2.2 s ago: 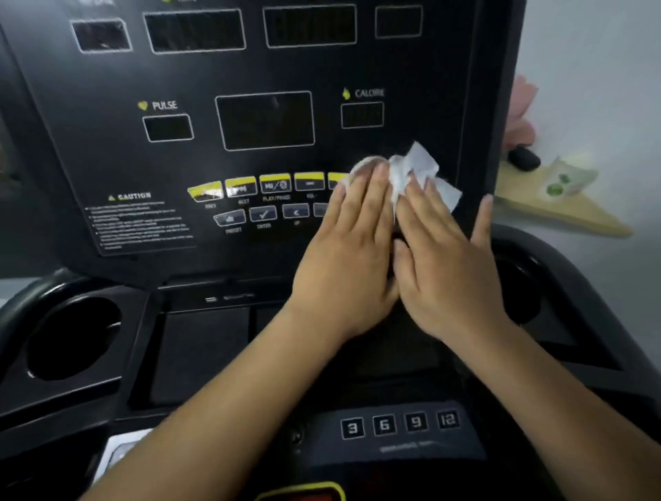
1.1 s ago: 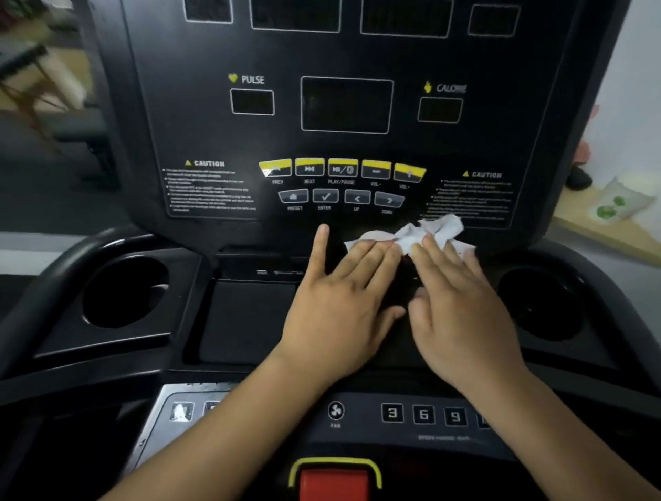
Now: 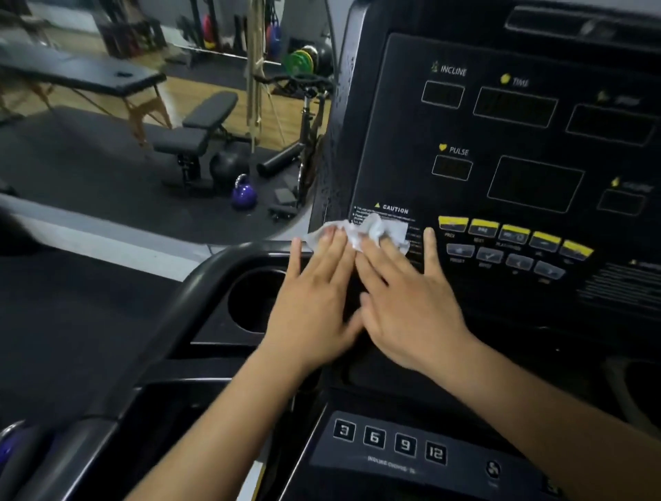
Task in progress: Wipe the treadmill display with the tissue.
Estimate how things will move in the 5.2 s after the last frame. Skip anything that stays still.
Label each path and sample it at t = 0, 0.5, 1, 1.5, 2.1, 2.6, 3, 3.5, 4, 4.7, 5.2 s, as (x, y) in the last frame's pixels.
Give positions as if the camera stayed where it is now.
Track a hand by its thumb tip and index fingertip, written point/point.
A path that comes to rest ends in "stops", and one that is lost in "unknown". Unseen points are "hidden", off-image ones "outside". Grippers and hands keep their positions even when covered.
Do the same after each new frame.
white tissue: (359, 232) (396, 31) (366, 232) (371, 264) (624, 319) outside outside outside (341, 219) (374, 202) (386, 271)
left hand: (362, 303)/(351, 247) (392, 119)/(384, 42) (366, 297)/(355, 246) (372, 329)/(365, 268) (613, 383)/(624, 315) outside outside (428, 58)/outside (338, 277)/(335, 235) (352, 267)/(360, 219) (372, 331)/(383, 277)
right hand: (363, 297)/(365, 257) (391, 107)/(394, 62) (366, 292)/(366, 255) (377, 328)/(374, 282) (624, 388)/(606, 334) outside outside (429, 73)/outside (355, 291)/(349, 237) (383, 266)/(378, 219) (397, 329)/(390, 285)

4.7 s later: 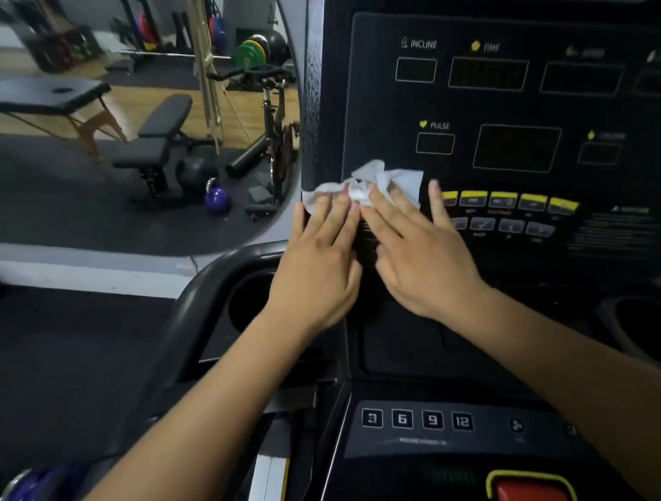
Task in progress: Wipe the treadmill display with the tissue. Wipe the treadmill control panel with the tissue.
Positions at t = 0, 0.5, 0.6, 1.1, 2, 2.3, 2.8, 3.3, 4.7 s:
white tissue: (362, 187) (385, 255) (400, 252) (564, 261) (362, 299) (353, 298) (415, 346) (412, 315) (413, 312)
left hand: (351, 256)/(350, 207) (382, 317)/(383, 261) (401, 316)/(399, 261) (552, 322)/(560, 263) (347, 362)/(362, 344) (350, 339)/(355, 322) (419, 390)/(400, 371) (411, 353)/(387, 329) (414, 343)/(391, 313)
right hand: (381, 251)/(368, 204) (405, 310)/(390, 268) (418, 313)/(406, 266) (570, 316)/(563, 265) (369, 346)/(349, 295) (364, 339)/(352, 299) (429, 383)/(401, 363) (419, 350)/(399, 322) (419, 340)/(400, 320)

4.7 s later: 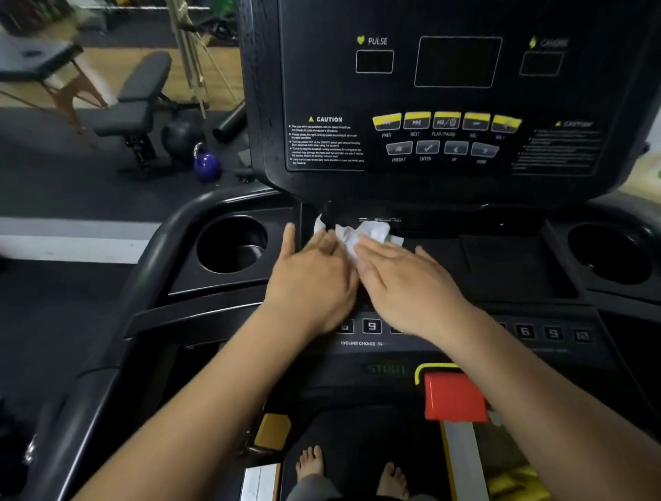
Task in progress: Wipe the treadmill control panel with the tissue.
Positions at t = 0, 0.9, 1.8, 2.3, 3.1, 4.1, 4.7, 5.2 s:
white tissue: (359, 237) (352, 234) (355, 262) (346, 240) (354, 234) (352, 235) (367, 267) (355, 238)
left hand: (355, 260)/(344, 242) (335, 227)/(339, 225) (324, 226)/(323, 206) (357, 276)/(357, 246) (340, 268)/(341, 260) (348, 270)/(346, 232) (367, 306)/(362, 268) (351, 278)/(351, 248)
right hand: (363, 260)/(352, 247) (371, 210)/(368, 206) (369, 248)/(374, 238) (364, 277)/(351, 260) (346, 260)/(342, 242) (356, 259)/(347, 243) (370, 287)/(354, 277) (350, 258)/(341, 252)

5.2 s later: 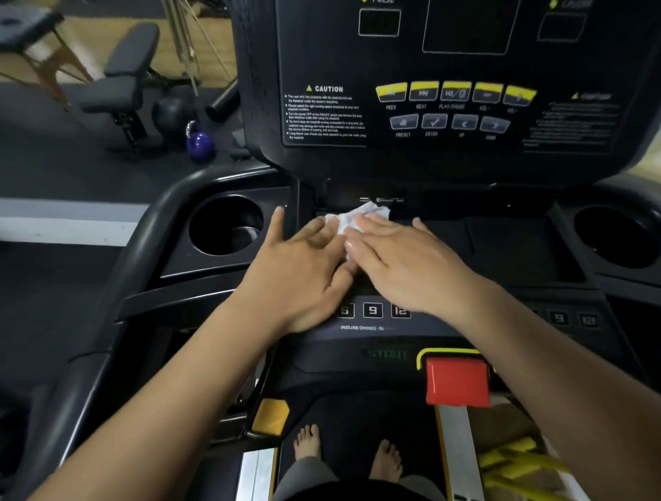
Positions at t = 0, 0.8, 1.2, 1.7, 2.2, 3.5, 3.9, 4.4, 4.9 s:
white tissue: (356, 219) (352, 228) (455, 253) (499, 258) (537, 224) (536, 229) (531, 222) (536, 229) (530, 224)
left hand: (353, 261)/(352, 230) (347, 264)/(339, 243) (457, 293)/(456, 258) (493, 302)/(483, 266) (539, 273)/(521, 235) (550, 282)/(533, 236) (558, 272)/(536, 230) (561, 280)/(535, 248) (551, 289)/(526, 235)
right hand: (351, 240)/(341, 234) (338, 252)/(332, 241) (463, 269)/(430, 261) (503, 265)/(468, 271) (537, 236)/(506, 232) (546, 240)/(525, 235) (540, 225)/(524, 223) (524, 228)/(524, 237) (517, 246)/(511, 225)

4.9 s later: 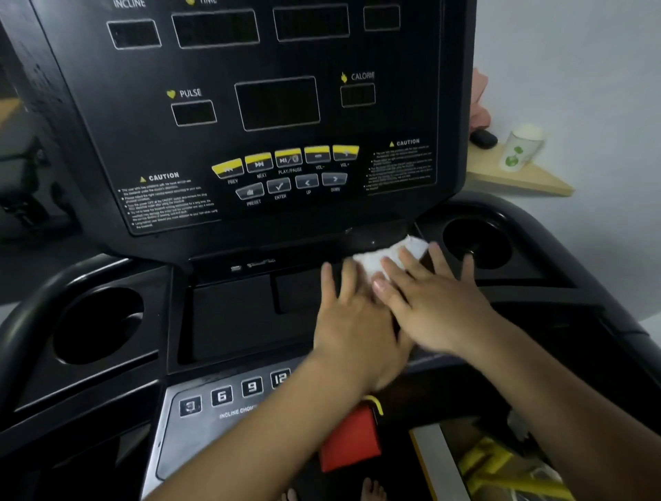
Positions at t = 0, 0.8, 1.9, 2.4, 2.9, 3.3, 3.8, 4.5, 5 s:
white tissue: (387, 258) (399, 254) (396, 256) (385, 301) (172, 359) (150, 420) (180, 381) outside (168, 472)
left hand: (412, 317)/(389, 267) (422, 305)/(403, 257) (421, 306)/(401, 262) (364, 323)/(379, 307) (153, 390)/(182, 378) (147, 459)/(162, 408) (177, 440)/(189, 380) outside/(179, 482) outside/(204, 457)
right hand: (377, 283)/(380, 258) (398, 269)/(390, 259) (400, 264)/(390, 255) (389, 304)/(377, 317) (150, 421)/(181, 371) (171, 487)/(182, 420) (194, 444)/(213, 383) outside/(187, 494) outside/(210, 462)

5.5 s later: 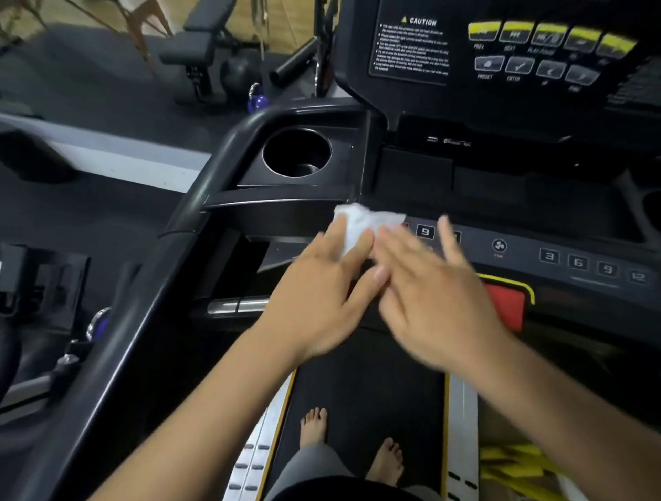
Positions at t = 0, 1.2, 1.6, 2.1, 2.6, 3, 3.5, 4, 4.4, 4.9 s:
white tissue: (364, 224) (338, 272) (349, 244) (352, 255) (447, 259) (512, 225) (364, 266) (323, 254) (337, 253) (406, 233)
left hand: (385, 269)/(377, 229) (371, 324)/(354, 268) (387, 291)/(369, 243) (392, 298)/(381, 258) (476, 327)/(451, 266) (514, 315)/(515, 237) (378, 335)/(365, 280) (324, 293)/(327, 256) (333, 298)/(331, 255) (411, 288)/(399, 240)
right hand: (385, 285)/(380, 240) (363, 341)/(357, 280) (374, 319)/(369, 254) (360, 351)/(363, 275) (447, 345)/(448, 295) (486, 258)/(472, 226) (361, 336)/(366, 280) (311, 312)/(313, 265) (341, 308)/(342, 261) (430, 289)/(421, 247)

